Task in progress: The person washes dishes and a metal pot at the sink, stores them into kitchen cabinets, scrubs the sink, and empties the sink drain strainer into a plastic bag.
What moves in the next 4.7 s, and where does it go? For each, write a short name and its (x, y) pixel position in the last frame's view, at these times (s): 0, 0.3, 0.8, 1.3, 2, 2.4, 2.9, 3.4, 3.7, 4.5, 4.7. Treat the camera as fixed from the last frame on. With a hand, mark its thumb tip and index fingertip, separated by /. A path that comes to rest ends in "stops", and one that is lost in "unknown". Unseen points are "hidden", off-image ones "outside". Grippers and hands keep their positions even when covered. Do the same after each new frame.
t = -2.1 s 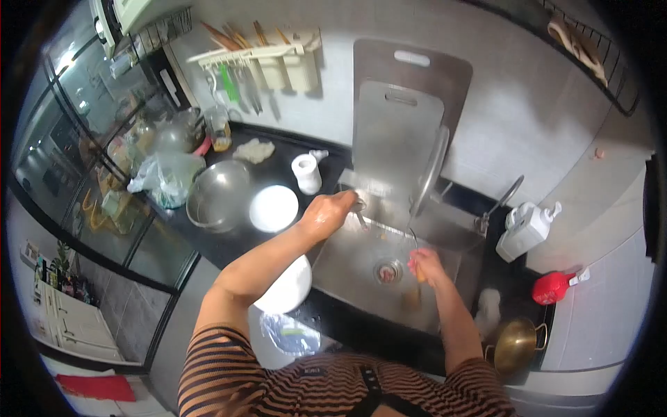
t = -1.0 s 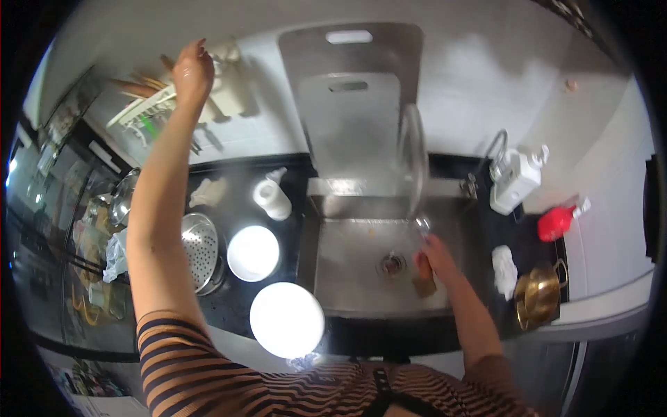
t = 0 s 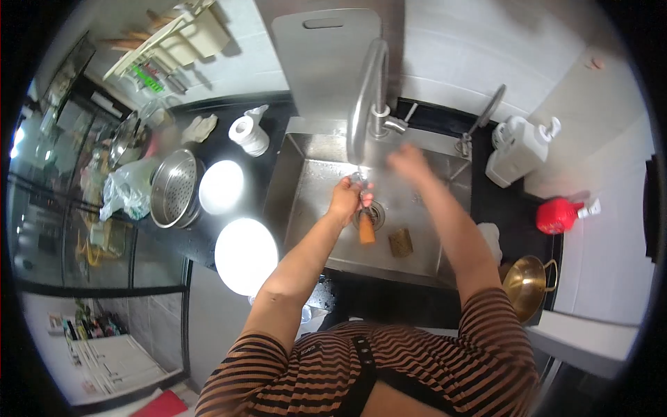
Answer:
metal scoop with wooden handle: (364, 208) (346, 214) (359, 204) (366, 222) (353, 249) (347, 277) (341, 223) (292, 230) (257, 246) (170, 270) (151, 285)
left hand: (360, 182)/(363, 179) (348, 185)/(351, 184) (349, 190)/(349, 182) (340, 189)/(338, 201) (297, 321)/(295, 298) (164, 344)/(161, 334) (177, 299)/(174, 291) (180, 266)/(178, 257) (181, 254)/(181, 243) (187, 249)/(188, 243) (181, 259)/(182, 250)
right hand: (392, 157)/(402, 150) (394, 114)/(400, 109) (400, 115)/(402, 103) (359, 219)/(356, 226) (345, 239)/(347, 238) (345, 267)/(344, 269) (340, 211)/(340, 216) (298, 221)/(302, 220) (262, 238)/(276, 229) (177, 267)/(181, 265) (160, 285)/(163, 281)

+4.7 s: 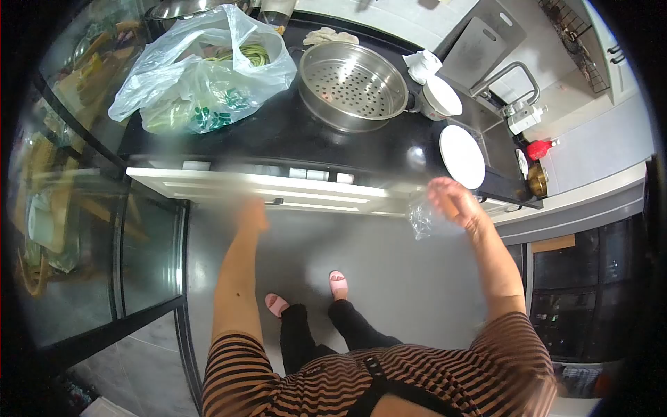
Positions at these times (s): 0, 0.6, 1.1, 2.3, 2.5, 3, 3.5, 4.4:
metal scoop with wooden handle: (438, 190) (364, 220) (345, 215) (342, 205) (342, 208) stops
pull-out dish rack drawer: (261, 188) (267, 226) (266, 252) (271, 239) (271, 240) (271, 241) (276, 237) (294, 188)
left hand: (261, 218)/(259, 203) (232, 266)/(239, 259) (235, 305)/(241, 300) (236, 288)/(241, 283) (237, 288)/(241, 283) (235, 288)/(242, 284) (235, 281)/(241, 276) (279, 192)/(276, 191)
right hand: (440, 188)/(434, 186) (363, 210)/(363, 206) (346, 210)/(349, 206) (347, 197)/(357, 196) (351, 194)/(359, 196) (350, 200)/(353, 201) (358, 216)/(360, 215) (476, 177)/(467, 187)

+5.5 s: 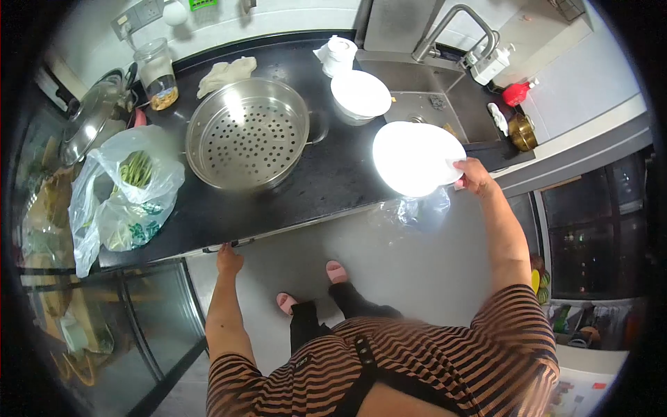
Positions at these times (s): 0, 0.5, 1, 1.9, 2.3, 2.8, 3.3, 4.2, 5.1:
pull-out dish rack drawer: (235, 243) (236, 242) (242, 249) (240, 283) (243, 270) (244, 280) (243, 283) (249, 292) (249, 292)
white plate: (423, 155) (476, 95) (477, 96) (424, 118) (308, 274) (199, 297) (184, 271) stops
white plate: (401, 177) (401, 177) (401, 177) (401, 177) (401, 177) (401, 177) (401, 177) (401, 177) (404, 159)
left hand: (239, 254)/(227, 240) (234, 256)/(227, 243) (250, 285)/(235, 269) (237, 348)/(247, 346) (199, 341)/(204, 340) (196, 351)/(208, 354) (186, 357)/(196, 360) (197, 343)/(181, 329) (200, 342)/(184, 328)
right hand: (456, 163)/(451, 164) (495, 102)/(500, 92) (499, 100)/(497, 79) (462, 131)/(465, 122) (352, 282)/(350, 265) (202, 295)/(208, 284) (183, 266)/(187, 258) (221, 287)/(231, 281) (410, 186)/(414, 188)

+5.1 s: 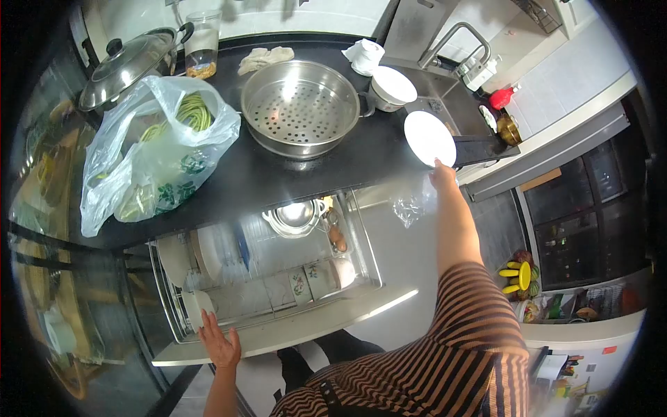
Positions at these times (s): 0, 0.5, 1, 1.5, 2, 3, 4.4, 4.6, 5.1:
white plate: (429, 139) (431, 141) (443, 136) (473, 71) (472, 79) (220, 262) (222, 248) stops
white plate: hidden hidden (431, 145) (431, 145) (431, 145) (431, 145) (434, 142) (433, 141) (470, 92)
left hand: (231, 331)/(211, 316) (231, 331)/(213, 315) (231, 332)/(214, 316) (230, 334)/(215, 318) (231, 334)/(215, 320) (232, 333)/(221, 325) stops
right hand: (435, 161)/(436, 165) (445, 164)/(443, 166) (467, 147)/(463, 148) (486, 80)/(489, 83) (489, 90)/(491, 93) (227, 254)/(234, 251) (440, 168)/(432, 175) (439, 161)/(430, 161) (483, 106)/(484, 110)

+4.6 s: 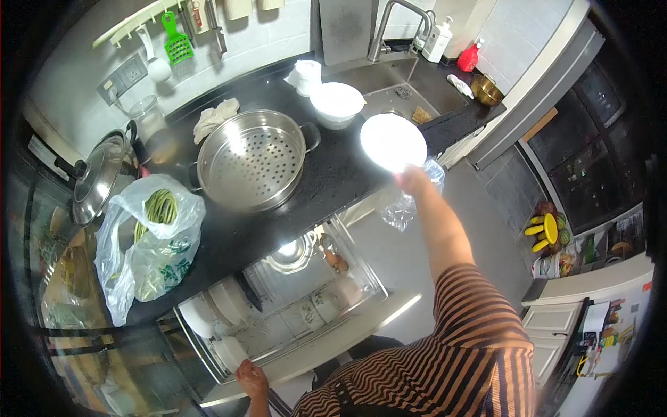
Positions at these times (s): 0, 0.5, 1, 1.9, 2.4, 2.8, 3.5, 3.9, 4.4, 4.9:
white plate: (394, 143) (416, 76) (401, 61) (366, 180) (247, 323) (239, 313) (238, 297) stops
right hand: (408, 160)/(399, 163) (435, 85)/(439, 89) (424, 68)/(424, 61) (401, 183)/(399, 180) (257, 316)/(260, 302) (232, 302)/(235, 293) (226, 284)/(233, 279) (230, 294)/(240, 291) (387, 152)/(394, 147) (349, 112)/(349, 118)

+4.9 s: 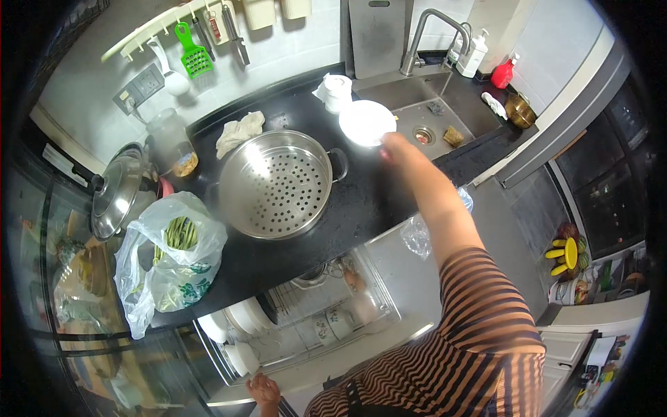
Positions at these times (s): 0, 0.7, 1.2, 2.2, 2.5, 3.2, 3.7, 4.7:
white bowl: (367, 122) (404, 122) (413, 205) (465, 116) (456, 103) (443, 97) (449, 95) (428, 101)
left hand: (269, 382)/(266, 378) (302, 335)/(300, 327) (422, 232)/(411, 219) (473, 136)/(462, 126) (463, 117)/(455, 115) (449, 109)/(443, 112) (457, 105)/(452, 107) (437, 111)/(433, 113)
right hand: (380, 138)/(380, 144) (416, 146)/(410, 156) (440, 225)/(432, 244) (484, 124)/(480, 129) (468, 95)/(470, 103) (414, 54)/(416, 60) (427, 64)/(427, 69) (444, 96)/(441, 99)

